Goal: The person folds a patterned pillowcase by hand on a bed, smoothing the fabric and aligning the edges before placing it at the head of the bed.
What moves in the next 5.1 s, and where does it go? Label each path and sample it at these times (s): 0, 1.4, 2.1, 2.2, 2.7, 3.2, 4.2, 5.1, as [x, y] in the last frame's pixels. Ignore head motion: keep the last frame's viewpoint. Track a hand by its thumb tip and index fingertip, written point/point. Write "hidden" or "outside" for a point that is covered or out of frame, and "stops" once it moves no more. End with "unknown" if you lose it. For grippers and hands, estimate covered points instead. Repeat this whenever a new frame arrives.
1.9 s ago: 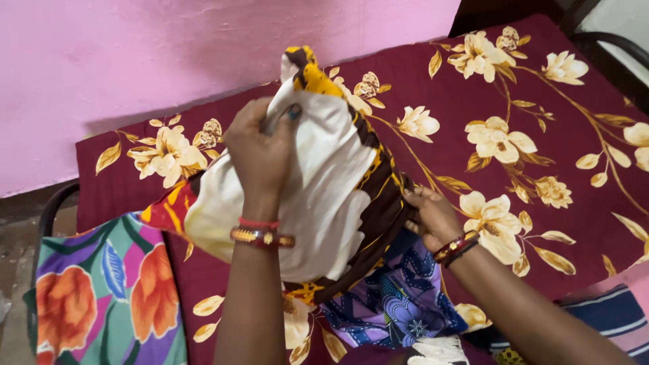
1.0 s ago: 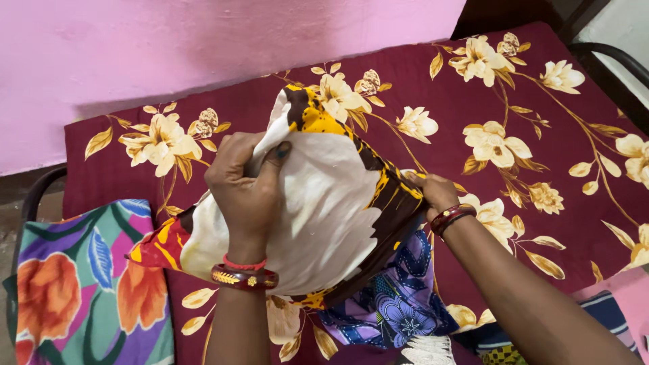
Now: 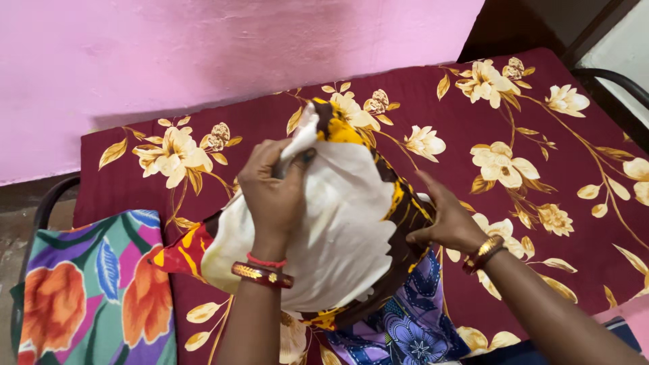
brown, red and yellow floral pillowcase: [314, 218] [384, 203] [380, 205] [381, 204] [386, 207] [385, 193] [395, 200] [388, 201]
left hand: [308, 150]/[298, 138] [350, 221]/[327, 189] [369, 220]/[329, 190] [370, 221]/[330, 190] [366, 202]/[332, 183] [382, 172]/[366, 158] [434, 204]/[427, 196] [321, 191]/[282, 186]
right hand: [410, 234]/[427, 174] [411, 245]/[410, 237] [405, 175]/[430, 163] [410, 185]/[411, 166] [476, 189]/[482, 182] [428, 148]/[440, 148] [403, 166]/[403, 149] [434, 188]/[453, 169]

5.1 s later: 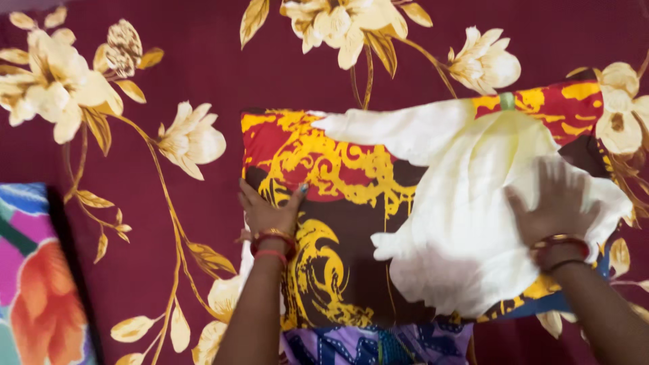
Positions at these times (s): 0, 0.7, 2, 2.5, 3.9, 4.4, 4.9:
brown, red and yellow floral pillowcase: [421, 213] [310, 192] [326, 173] [324, 180] [336, 147] [337, 133] [328, 131]
left hand: [307, 186]/[240, 173] [203, 209]/[126, 199] [304, 196]/[271, 165] [390, 172]/[334, 125] [396, 116]/[372, 89] stops
right hand: [503, 189]/[545, 156] [452, 147]/[502, 107] [513, 199]/[517, 198] [506, 180]/[504, 169] [476, 102]/[475, 92] [447, 52]/[448, 46] [432, 51]/[436, 66]

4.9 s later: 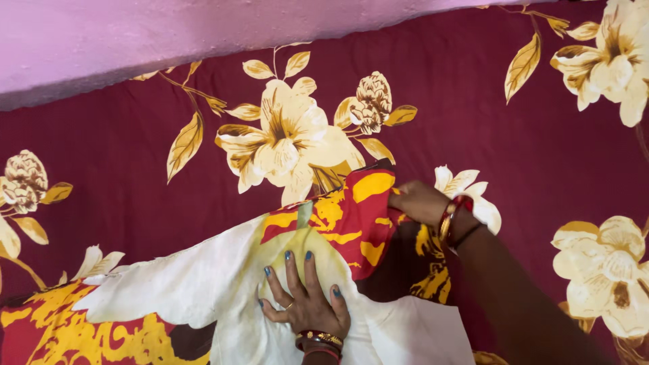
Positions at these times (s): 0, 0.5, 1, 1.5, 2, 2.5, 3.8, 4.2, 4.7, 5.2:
brown, red and yellow floral pillowcase: [253, 304] [253, 305] [254, 309] [254, 311] [254, 313] [255, 315] [243, 340] outside outside outside
left hand: [332, 285]/[307, 254] [333, 286]/[309, 256] [332, 291]/[307, 260] [332, 284]/[309, 255] [334, 285]/[313, 255] [332, 287]/[307, 256] [328, 279]/[304, 244] [327, 283]/[303, 250] outside outside
right hand: [388, 196]/[393, 209] [375, 175]/[378, 175] [380, 218]/[366, 215] [410, 225]/[390, 222] [433, 278]/[424, 283] [389, 162]/[388, 169] [372, 253]/[393, 211] [402, 289]/[421, 246] outside outside

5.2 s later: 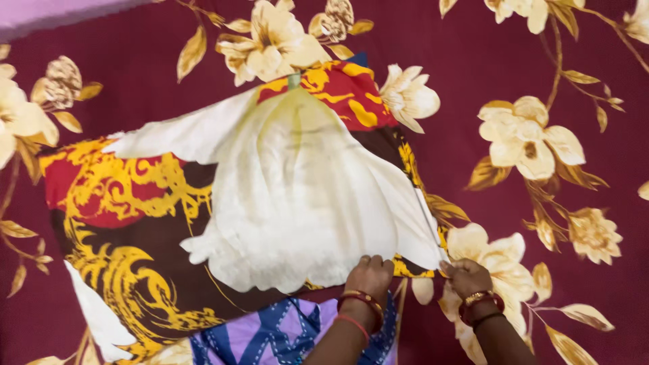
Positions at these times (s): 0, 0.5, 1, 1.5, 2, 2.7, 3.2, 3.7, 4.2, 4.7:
brown, red and yellow floral pillowcase: [248, 208] [252, 206] [241, 198] [243, 196] [240, 193] [248, 198] [247, 193] [256, 189] [245, 186] [255, 180]
left hand: [382, 276]/[385, 266] [279, 227]/[272, 208] [177, 215]/[128, 210] [187, 211]/[139, 205] [193, 209]/[144, 203] [194, 213]/[149, 210] [195, 221]/[160, 193] [203, 164]/[188, 173] [119, 145]/[84, 134] [177, 179]/[138, 165]
right hand: [439, 258]/[447, 268] [432, 228]/[455, 209] [386, 215]/[395, 181] [273, 210]/[281, 167] [313, 165]/[325, 127] [242, 178]/[250, 139] [248, 176]/[256, 139] [252, 177]/[257, 140] [256, 178]/[262, 142] [255, 172]/[259, 135]

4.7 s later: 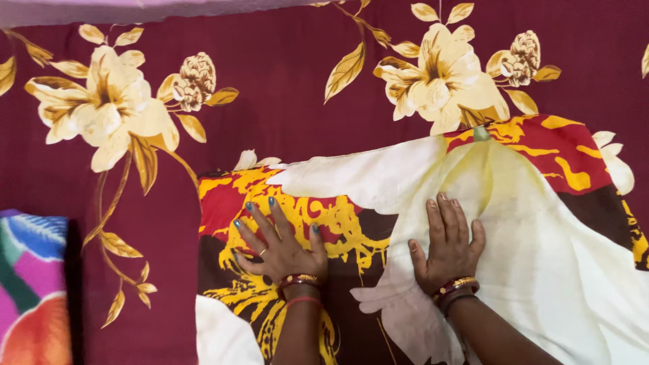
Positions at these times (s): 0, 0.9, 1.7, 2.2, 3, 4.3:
brown, red and yellow floral pillowcase: [421, 259] [420, 246] [413, 286] [401, 297] [408, 299] [426, 362]
left hand: [312, 229]/[273, 205] [310, 219]/[276, 194] [289, 224]/[256, 192] [241, 354]/[199, 323] [274, 325]/[226, 303] [242, 341]/[221, 303]
right hand: [412, 243]/[432, 203] [514, 142]/[535, 121] [571, 271]/[636, 235] [503, 361]/[550, 320] [533, 309]/[594, 272] outside

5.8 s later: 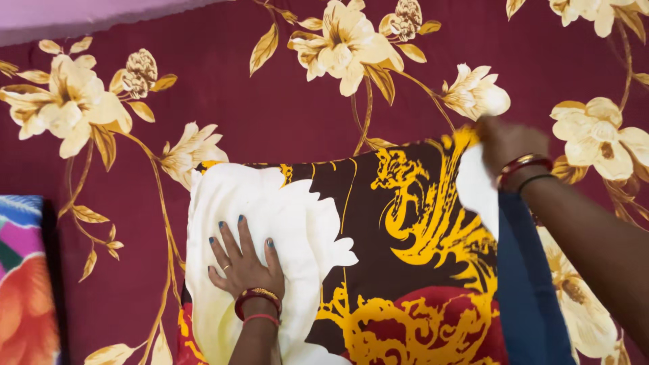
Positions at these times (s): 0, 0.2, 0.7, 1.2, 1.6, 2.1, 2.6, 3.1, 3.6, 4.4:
brown, red and yellow floral pillowcase: [365, 269] [364, 263] [367, 262] [367, 260] [362, 257] [366, 256] [366, 249] [369, 254] [365, 257] [360, 251]
left hand: [268, 243]/[241, 217] [270, 243]/[243, 217] [269, 242]/[241, 216] [267, 240]/[239, 215] [265, 240]/[237, 216] [267, 242]/[239, 217] [267, 238]/[239, 214] [355, 185]/[326, 162] [235, 176]/[194, 171] [349, 175]/[316, 161]
right hand: [484, 136]/[482, 131] [495, 157]/[497, 157] [486, 254]/[483, 250] [469, 230]/[475, 215] [431, 236]/[445, 191] [362, 234]/[373, 192] [440, 195]/[462, 166] [443, 199]/[464, 169] [445, 201]/[464, 171] [441, 197]/[461, 167]

